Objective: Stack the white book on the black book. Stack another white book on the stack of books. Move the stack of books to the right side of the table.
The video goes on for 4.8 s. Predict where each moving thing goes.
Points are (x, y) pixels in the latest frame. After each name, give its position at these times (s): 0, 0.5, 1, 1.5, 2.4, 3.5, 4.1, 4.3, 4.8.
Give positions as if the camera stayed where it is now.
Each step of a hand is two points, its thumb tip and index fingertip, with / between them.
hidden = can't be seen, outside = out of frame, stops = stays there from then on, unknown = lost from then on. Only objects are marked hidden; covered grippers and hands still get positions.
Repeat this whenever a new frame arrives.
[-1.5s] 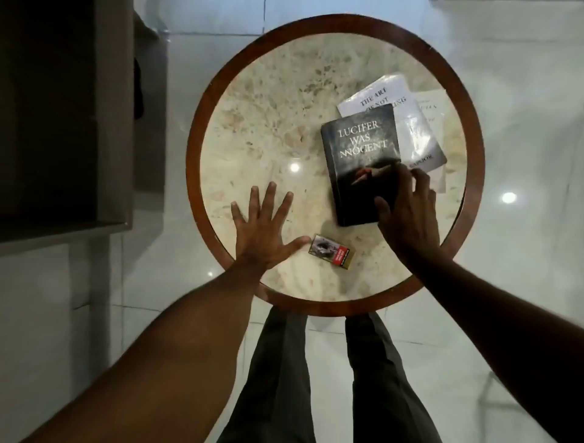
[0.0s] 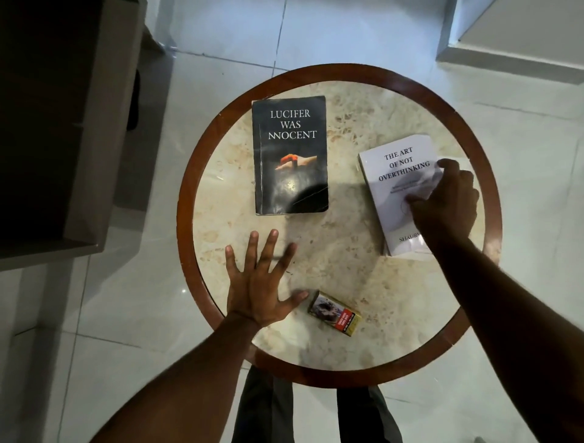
black book 'Lucifer Was Innocent': (290, 155) (290, 155) (290, 155) (290, 155) (290, 155) hidden (283, 99) (298, 124) (405, 134)
white book 'The Art of Not Overthinking': (406, 194) (378, 152) (295, 150) (293, 151) hidden hidden (280, 117) (293, 136) hidden
white book 'Don't Believe Everything You Think': (416, 216) (416, 216) (416, 216) (423, 210) (296, 152) (292, 145) (288, 163) (292, 174) (402, 208)
left hand: (305, 289)/(289, 239) (306, 290)/(288, 239) (305, 290)/(288, 240) (303, 291)/(289, 241) (304, 290)/(288, 240) (259, 151)/(255, 128) (255, 158)/(244, 131) (255, 167)/(250, 140) (365, 190)/(355, 188)
right hand: (411, 200)/(437, 169) (397, 154)/(415, 150) (318, 140)/(333, 141) (418, 223)/(454, 205) (330, 153)/(333, 140) (328, 142)/(328, 128) (336, 157)/(332, 122) (337, 168)/(334, 141) (430, 187)/(436, 192)

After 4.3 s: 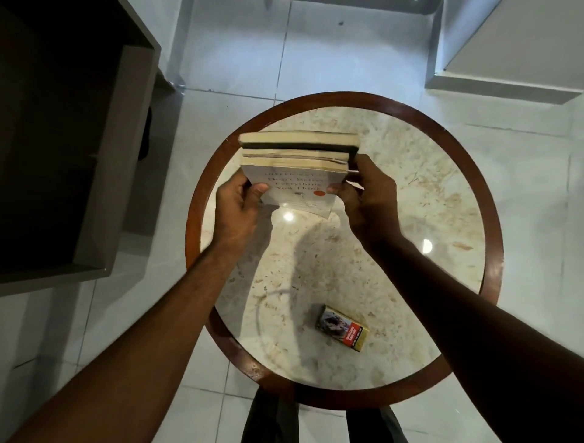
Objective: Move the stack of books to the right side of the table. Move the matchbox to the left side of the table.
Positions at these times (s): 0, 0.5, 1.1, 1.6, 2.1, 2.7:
black book 'Lucifer Was Innocent': (299, 143) (399, 150) (427, 160) stops
white book 'Don't Believe Everything You Think': (296, 186) (402, 217) (434, 217) (434, 209) stops
small red and yellow matchbox: (342, 329) (342, 329) (342, 329) (342, 329) (314, 239) (284, 145)
left hand: (261, 184)/(255, 158) (365, 202)/(356, 201) (409, 203)/(392, 204) (307, 263)/(285, 225) (311, 276)/(293, 231) (309, 274)/(293, 231)
right hand: (338, 181)/(333, 156) (427, 197)/(433, 202) (448, 200)/(458, 197) (360, 339)/(353, 285) (320, 283)/(322, 245) (273, 155)/(290, 123)

